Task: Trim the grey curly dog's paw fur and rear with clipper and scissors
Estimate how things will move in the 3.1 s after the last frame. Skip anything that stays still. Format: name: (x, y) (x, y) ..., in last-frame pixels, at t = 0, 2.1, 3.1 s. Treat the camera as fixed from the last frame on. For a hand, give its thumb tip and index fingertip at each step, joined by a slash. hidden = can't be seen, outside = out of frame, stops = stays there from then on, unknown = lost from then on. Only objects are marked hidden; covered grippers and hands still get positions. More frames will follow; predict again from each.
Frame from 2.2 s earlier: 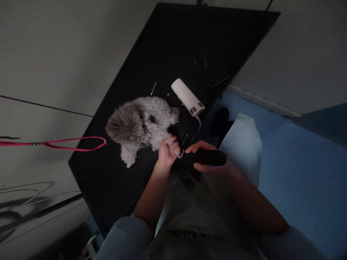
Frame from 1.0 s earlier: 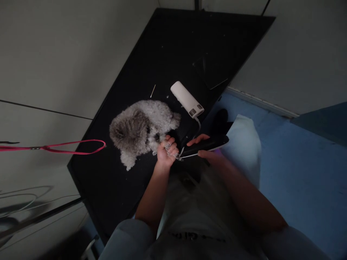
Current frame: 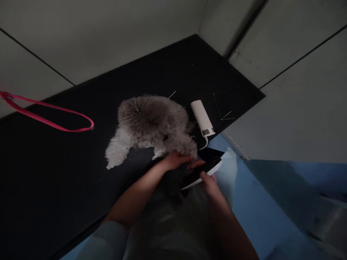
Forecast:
white and black electric clipper: (202, 174) hidden (223, 180)
left hand: (194, 158)/(194, 159) (197, 151)/(195, 157) (196, 150)/(193, 157)

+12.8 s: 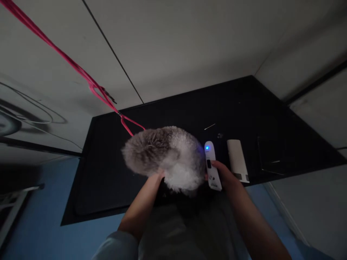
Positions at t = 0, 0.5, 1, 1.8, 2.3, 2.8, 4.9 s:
white and black electric clipper: hidden (187, 175) (209, 210) (191, 258) (207, 236) outside hidden
grey curly dog: hidden (168, 144) (157, 145) (145, 163) (154, 149) (155, 146) (152, 148)

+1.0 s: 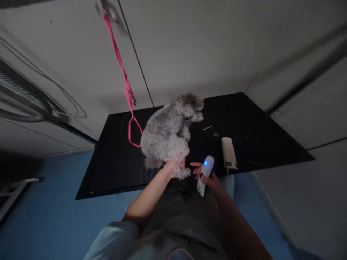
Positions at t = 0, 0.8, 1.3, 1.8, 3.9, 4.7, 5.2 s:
white and black electric clipper: (205, 175) (191, 204) (203, 192) (216, 203) hidden (197, 201) (200, 204)
left hand: (184, 150)/(180, 161) (174, 164)/(189, 167) (186, 148)/(185, 160) (191, 150)/(191, 155) (190, 145)/(191, 147) stops
right hand: (197, 178)/(196, 174) (178, 207)/(181, 196) (201, 192)/(197, 187) (197, 194)/(211, 183) unknown

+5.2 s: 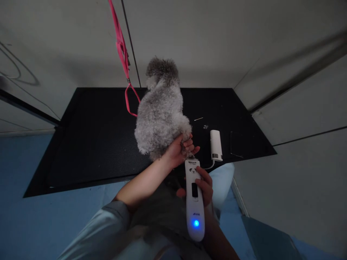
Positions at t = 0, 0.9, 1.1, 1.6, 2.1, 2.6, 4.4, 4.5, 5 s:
white and black electric clipper: (195, 197) (214, 175) (222, 188) (197, 198) (209, 202) (199, 198) (196, 168) (198, 169) (200, 174)
grey curly dog: (160, 113) (160, 111) (161, 113) (161, 116) (166, 120) (165, 120) (165, 113) stops
left hand: (187, 134)/(189, 137) (186, 134)/(189, 137) (185, 133)/(188, 136) (184, 136)/(188, 138) (188, 144)/(189, 146) (186, 142)/(186, 145) (165, 143)/(161, 152) stops
right hand: (181, 188)/(196, 181) (204, 174)/(210, 164) (205, 182)/(212, 171) (191, 186)/(186, 177) (193, 196)/(191, 185) (191, 190)/(185, 186) (189, 165)/(190, 162) (189, 166)/(191, 162) (190, 171)/(191, 166)

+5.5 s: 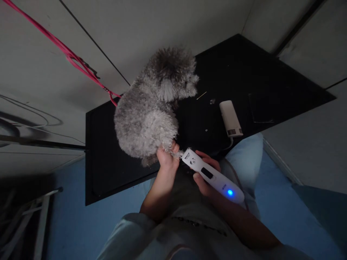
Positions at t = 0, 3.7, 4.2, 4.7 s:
white and black electric clipper: (211, 176) (214, 174) (210, 193) (208, 187)
grey curly dog: (152, 108) (147, 102) (146, 104) (146, 107)
right hand: (195, 173)/(203, 161) (194, 179)/(201, 163) (193, 191)/(206, 177) (190, 184)/(202, 172)

